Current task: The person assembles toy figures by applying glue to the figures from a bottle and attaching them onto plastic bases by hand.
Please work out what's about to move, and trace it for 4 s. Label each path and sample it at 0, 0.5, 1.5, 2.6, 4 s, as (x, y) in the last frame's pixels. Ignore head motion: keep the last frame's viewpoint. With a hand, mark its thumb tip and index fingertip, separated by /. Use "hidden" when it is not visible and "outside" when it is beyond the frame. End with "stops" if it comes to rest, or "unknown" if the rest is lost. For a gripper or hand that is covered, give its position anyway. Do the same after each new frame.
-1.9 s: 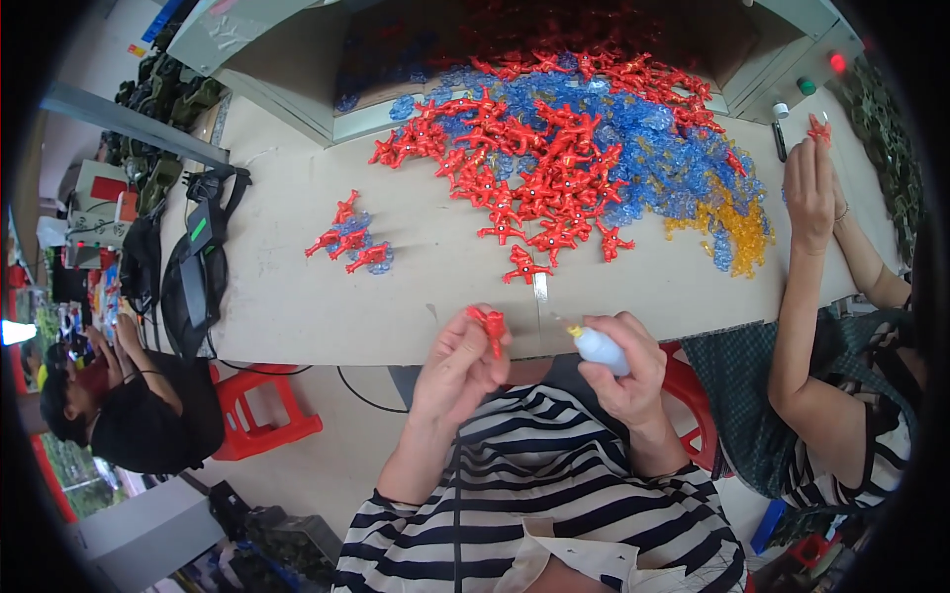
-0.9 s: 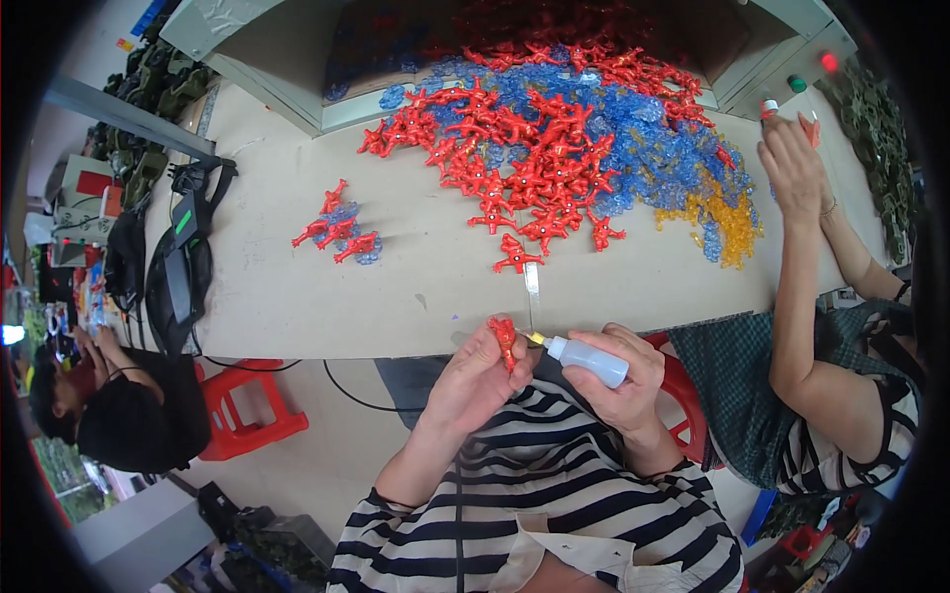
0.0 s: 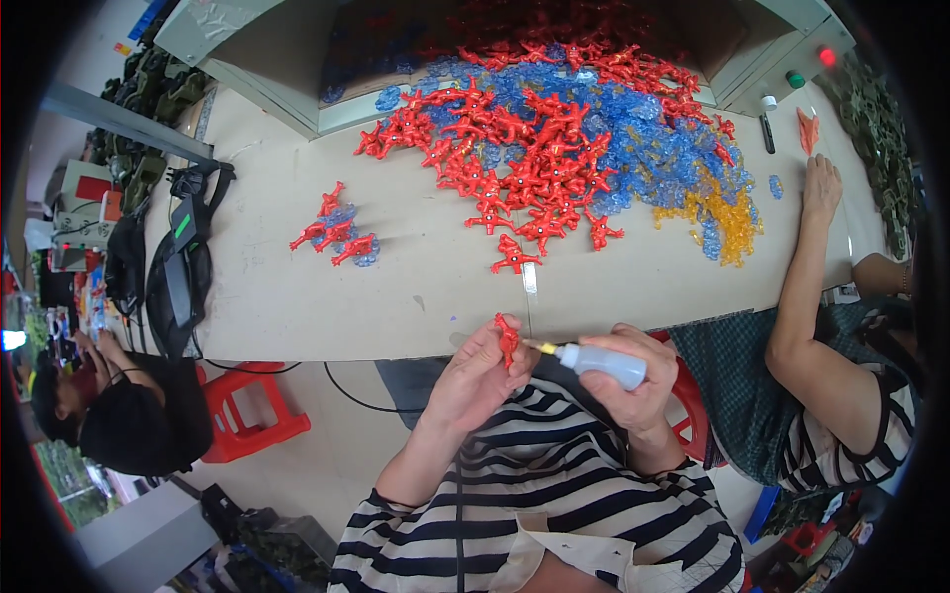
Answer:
white glue bottle with yellow nozzle: (606, 363) (558, 283) stops
red toy figure: (508, 339) (505, 347) (524, 352) (546, 372) (549, 381)
translucent blue plastic base: hidden hidden (615, 276) (569, 368) (571, 392)
left hand: (489, 334)/(516, 325) (485, 342)/(505, 339) (505, 343)/(525, 341) (539, 375)/(547, 361) (554, 380)/(552, 373)
right hand: (579, 374)/(590, 338) (557, 293)/(567, 258) (626, 308)/(630, 286) (574, 380)/(568, 354) (565, 393)/(577, 373)

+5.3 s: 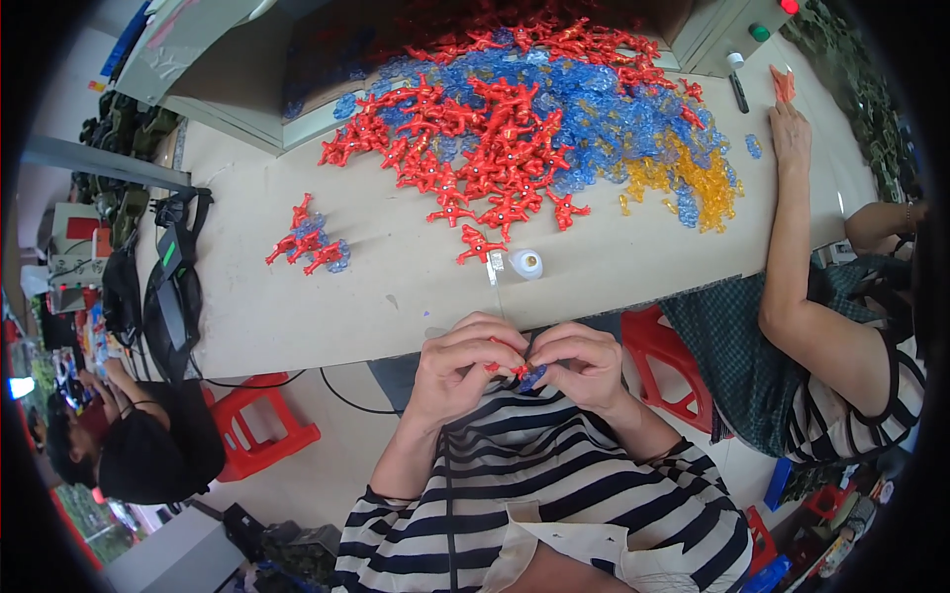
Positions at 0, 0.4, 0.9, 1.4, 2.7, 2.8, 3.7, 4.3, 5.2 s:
white glue bottle with yellow nozzle: (525, 264) (525, 264) (554, 277) (580, 328) (577, 346) (589, 343) (559, 295) (566, 374) (538, 257)
red toy figure: (509, 369) (382, 273) (376, 261) stops
red toy figure: (478, 245) (478, 245) (488, 251) (479, 330) (489, 338) (489, 339) (481, 346) (474, 345) (487, 337)
translucent blue plastic base: (531, 377) (394, 267) (384, 265) stops
left hand: (505, 362)/(517, 360) (389, 283)/(378, 258) (494, 262)/(477, 226) (478, 340)/(487, 304) (472, 341)/(496, 294) (470, 343)/(496, 294) (473, 352)/(484, 322) (461, 344)/(462, 336) (485, 349)/(485, 317)
right hand: (529, 375)/(532, 359) (541, 319)/(548, 285) (538, 291)/(549, 261) (563, 340)/(573, 302) (556, 362)/(561, 322) (565, 360)/(570, 324) (548, 305)/(556, 272) (551, 387)/(553, 348) (597, 206)/(590, 186)

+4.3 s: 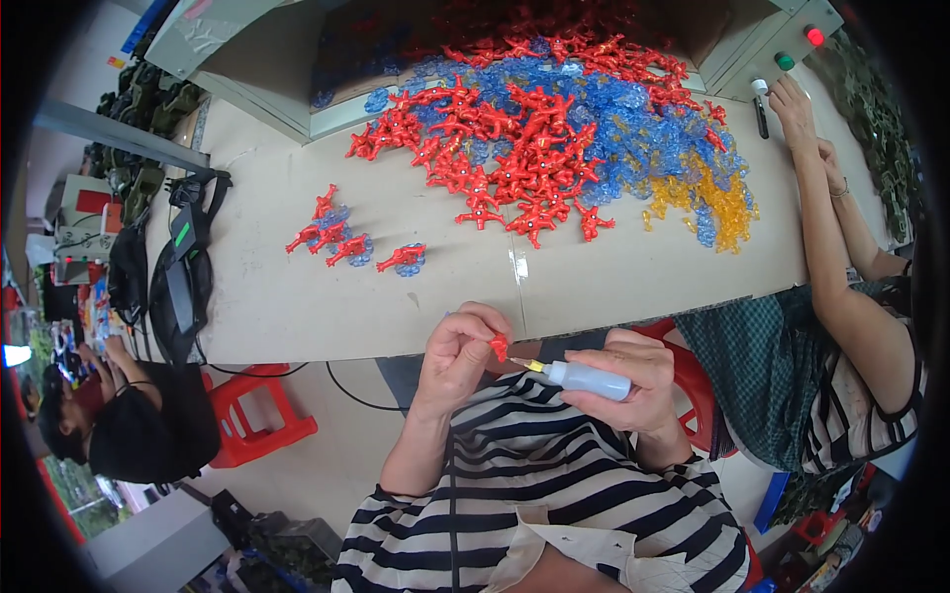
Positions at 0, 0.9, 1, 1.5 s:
white glue bottle with yellow nozzle: (591, 380) (568, 264) stops
red toy figure: (499, 347) (510, 340) (516, 343) (551, 350)
left hand: (485, 345)/(486, 338) (508, 352)/(509, 321) (514, 355)/(515, 324) (544, 355)/(556, 336)
right hand: (571, 393)/(577, 354) (624, 219)/(619, 200) (622, 203)/(610, 186) (611, 329)/(612, 314)

